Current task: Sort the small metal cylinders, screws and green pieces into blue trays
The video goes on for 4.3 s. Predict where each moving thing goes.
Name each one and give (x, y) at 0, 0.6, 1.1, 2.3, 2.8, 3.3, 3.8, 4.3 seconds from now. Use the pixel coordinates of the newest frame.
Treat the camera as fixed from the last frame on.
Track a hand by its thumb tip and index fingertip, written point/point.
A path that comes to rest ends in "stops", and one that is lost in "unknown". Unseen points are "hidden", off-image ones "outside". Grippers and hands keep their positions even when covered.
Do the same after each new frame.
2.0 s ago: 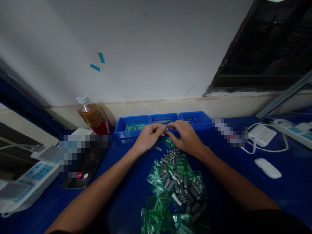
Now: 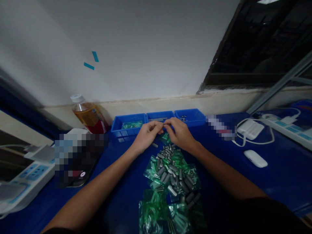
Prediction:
small metal screw: (163, 125) (186, 116) (192, 115) hidden hidden hidden hidden hidden
small metal screw: hidden hidden hidden (167, 139) (165, 158) stops
left hand: (163, 124)/(164, 131) (163, 148)/(165, 149) (162, 146)/(163, 147) (166, 141)/(166, 139) (165, 159)/(165, 159) (167, 161)/(166, 159) (164, 159)/(163, 158) (165, 161)/(166, 160)
right hand: (165, 127)/(163, 127) (187, 115)/(188, 117) (193, 113)/(193, 116) (168, 134)/(172, 143) (167, 156)/(169, 162) (169, 158)/(170, 164) (168, 160)/(164, 159) (169, 158)/(167, 163)

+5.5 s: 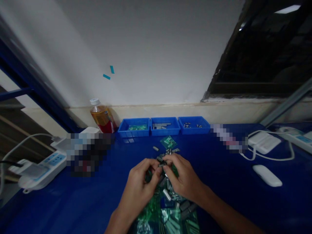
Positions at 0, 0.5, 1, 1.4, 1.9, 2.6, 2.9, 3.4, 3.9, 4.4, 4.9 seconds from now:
small metal screw: (161, 166) (176, 148) (193, 123) hidden hidden hidden hidden hidden hidden hidden hidden
small gray metal cylinder: (156, 148) (156, 148) (157, 147) (162, 143) (164, 142) (169, 124) (168, 124) hidden hidden hidden hidden
small metal screw: hidden hidden hidden hidden hidden hidden hidden hidden (159, 149) (161, 140) (166, 136)
left hand: (161, 168)/(161, 171) (160, 171)/(160, 175) (158, 149)/(159, 148) (164, 140)/(162, 141) (165, 142)/(164, 141) (165, 146)/(169, 143) (162, 147)/(169, 148) (161, 150)/(164, 150) (157, 151)/(159, 151) (161, 144)/(162, 140) (163, 146)/(163, 148)
right hand: (166, 167)/(163, 164) (179, 149)/(178, 153) (193, 124)/(195, 124) (174, 135)/(174, 132) (166, 143)/(166, 144) (170, 123)/(172, 123) (169, 123)/(170, 123) (168, 142)/(170, 148) (162, 151)/(162, 150) (163, 143)/(163, 144) (169, 135)/(168, 136)

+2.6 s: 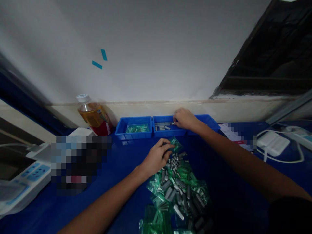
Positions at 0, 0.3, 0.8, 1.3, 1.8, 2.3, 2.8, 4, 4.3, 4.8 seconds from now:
small metal screw: hidden hidden hidden (165, 154) (168, 145) (174, 140) (196, 122) hidden hidden hidden
left hand: (171, 151)/(176, 147) (169, 152)/(176, 152) (167, 155)/(170, 155) (163, 156)/(164, 156) (169, 150)/(168, 144) (170, 152)/(170, 152) (167, 152)/(170, 155) (158, 152)/(165, 150) (162, 151)/(166, 146) (166, 147)/(165, 146)
right hand: (175, 123)/(176, 122) (174, 123)/(175, 122) (176, 147)/(178, 153) (168, 156)/(169, 155) (170, 148)/(171, 149) (178, 140)/(176, 140) (194, 122)/(197, 125) (168, 155)/(165, 156) (168, 149)/(164, 152) (166, 146)/(164, 145)

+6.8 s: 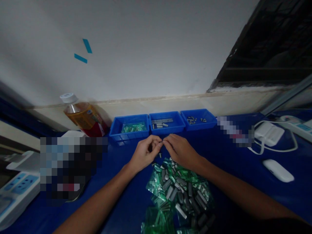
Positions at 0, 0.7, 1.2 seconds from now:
small metal screw: (162, 142) (198, 112) (199, 119)
left hand: (162, 144)/(161, 144) (160, 157)/(166, 154) (163, 159)/(165, 156)
right hand: (164, 143)/(164, 146) (198, 112)/(197, 115) (198, 119)/(200, 120)

